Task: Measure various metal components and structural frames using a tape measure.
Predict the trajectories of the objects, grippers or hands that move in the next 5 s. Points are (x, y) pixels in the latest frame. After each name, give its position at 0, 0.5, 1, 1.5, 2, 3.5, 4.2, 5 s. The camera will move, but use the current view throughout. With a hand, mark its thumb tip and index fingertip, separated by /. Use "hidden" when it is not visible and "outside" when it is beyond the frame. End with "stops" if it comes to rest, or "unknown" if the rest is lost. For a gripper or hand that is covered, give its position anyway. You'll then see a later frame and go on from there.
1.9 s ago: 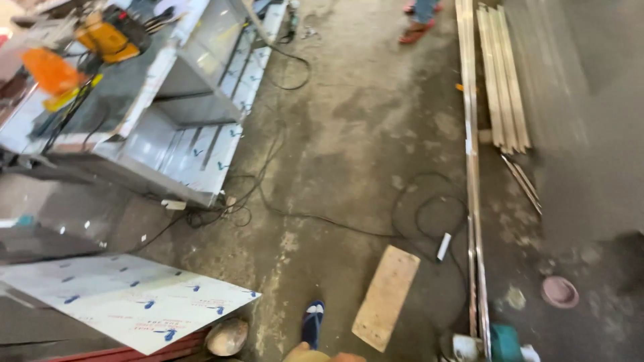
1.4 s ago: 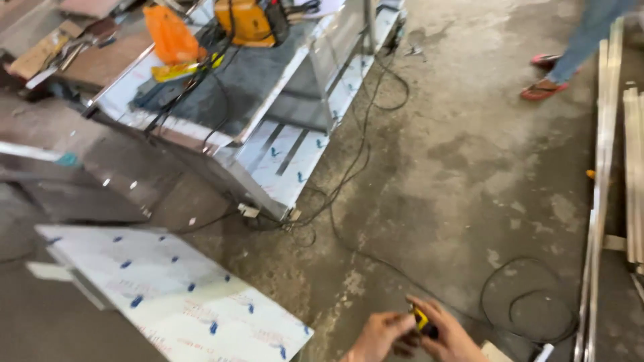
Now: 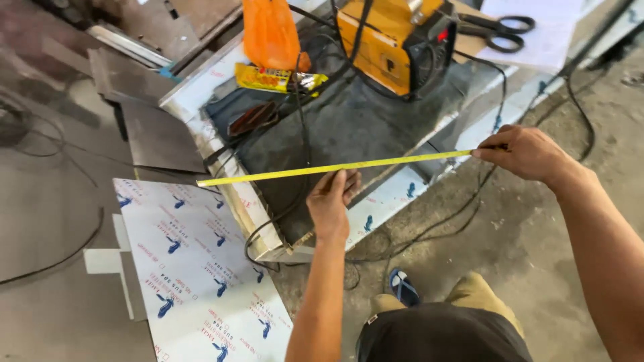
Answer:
yellow and black tape measure: (490, 152) (489, 79) (494, 23) (460, 76) (446, 78) (483, 9) (479, 18) (493, 16)
left hand: (337, 176)/(340, 170) (342, 143)/(345, 136) (339, 126)/(342, 118) (337, 161)/(342, 156) (325, 163)/(327, 157) (238, 176)/(240, 171) (248, 171)/(249, 168) (258, 170)/(259, 168)
right hand: (479, 158)/(481, 152) (470, 93)/(471, 85) (469, 43)/(473, 33) (445, 89)/(447, 80) (432, 92)/(432, 82) (462, 26)/(460, 13) (462, 46)/(459, 27) (472, 44)/(473, 24)

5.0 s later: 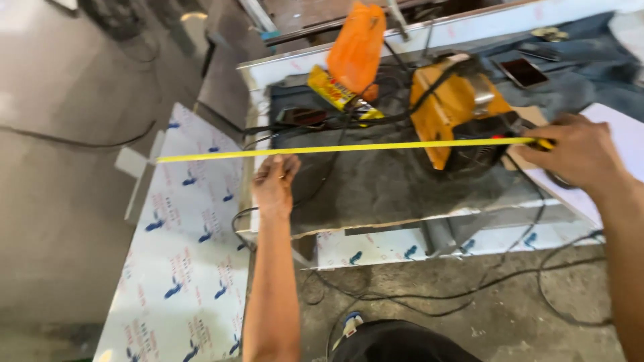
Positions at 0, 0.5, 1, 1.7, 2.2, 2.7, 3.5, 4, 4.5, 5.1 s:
yellow and black tape measure: (541, 143) (532, 151) (530, 161) (524, 189) (515, 190) (531, 177) (531, 171) (535, 171) (526, 174) (534, 172)
left hand: (274, 160)/(276, 158) (283, 163)/(288, 161) (289, 172)/(295, 171) (311, 198)/(315, 195) (306, 200)/(308, 196) stops

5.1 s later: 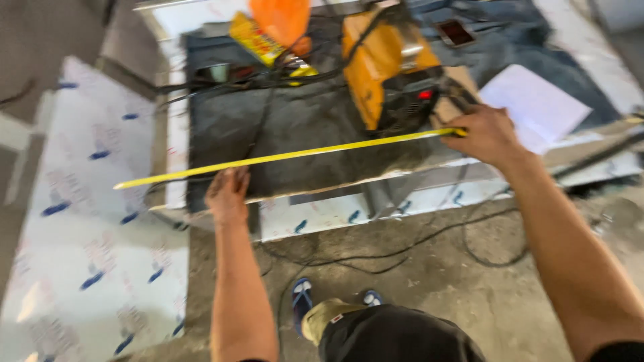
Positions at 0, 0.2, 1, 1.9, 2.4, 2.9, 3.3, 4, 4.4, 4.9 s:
yellow and black tape measure: (458, 132) (460, 132) (454, 133) (400, 147) (377, 152) (373, 153) (374, 154) (378, 156) stops
right hand: (448, 145)/(452, 131) (446, 144)/(451, 129) (442, 147)/(442, 133) (386, 154)/(391, 145) (363, 156)/(371, 150) (359, 156)/(369, 153) (359, 158)/(370, 155) (363, 159)/(377, 155) stops

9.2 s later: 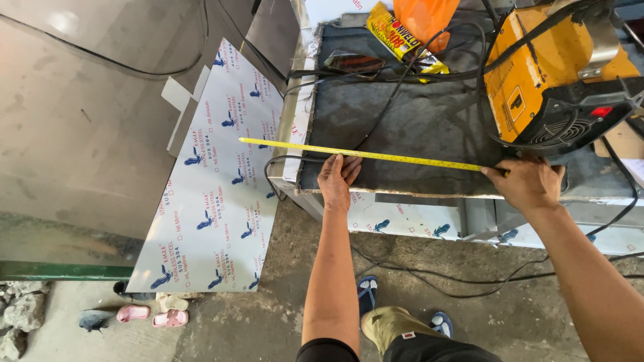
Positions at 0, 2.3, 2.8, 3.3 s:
yellow and black tape measure: (501, 171) hidden hidden outside

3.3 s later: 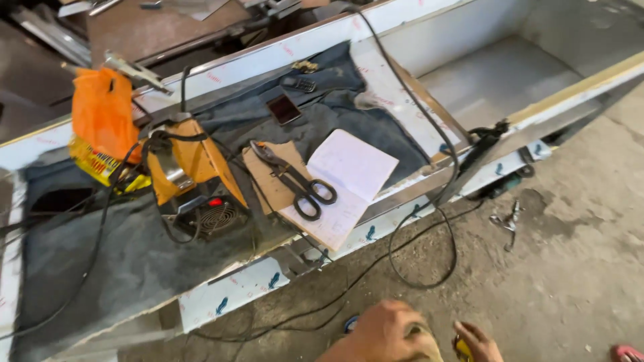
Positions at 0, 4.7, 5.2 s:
yellow and black tape measure: (464, 348) outside outside
left hand: (420, 347)/(410, 324) outside unknown
right hand: (461, 335)/(455, 335) outside unknown

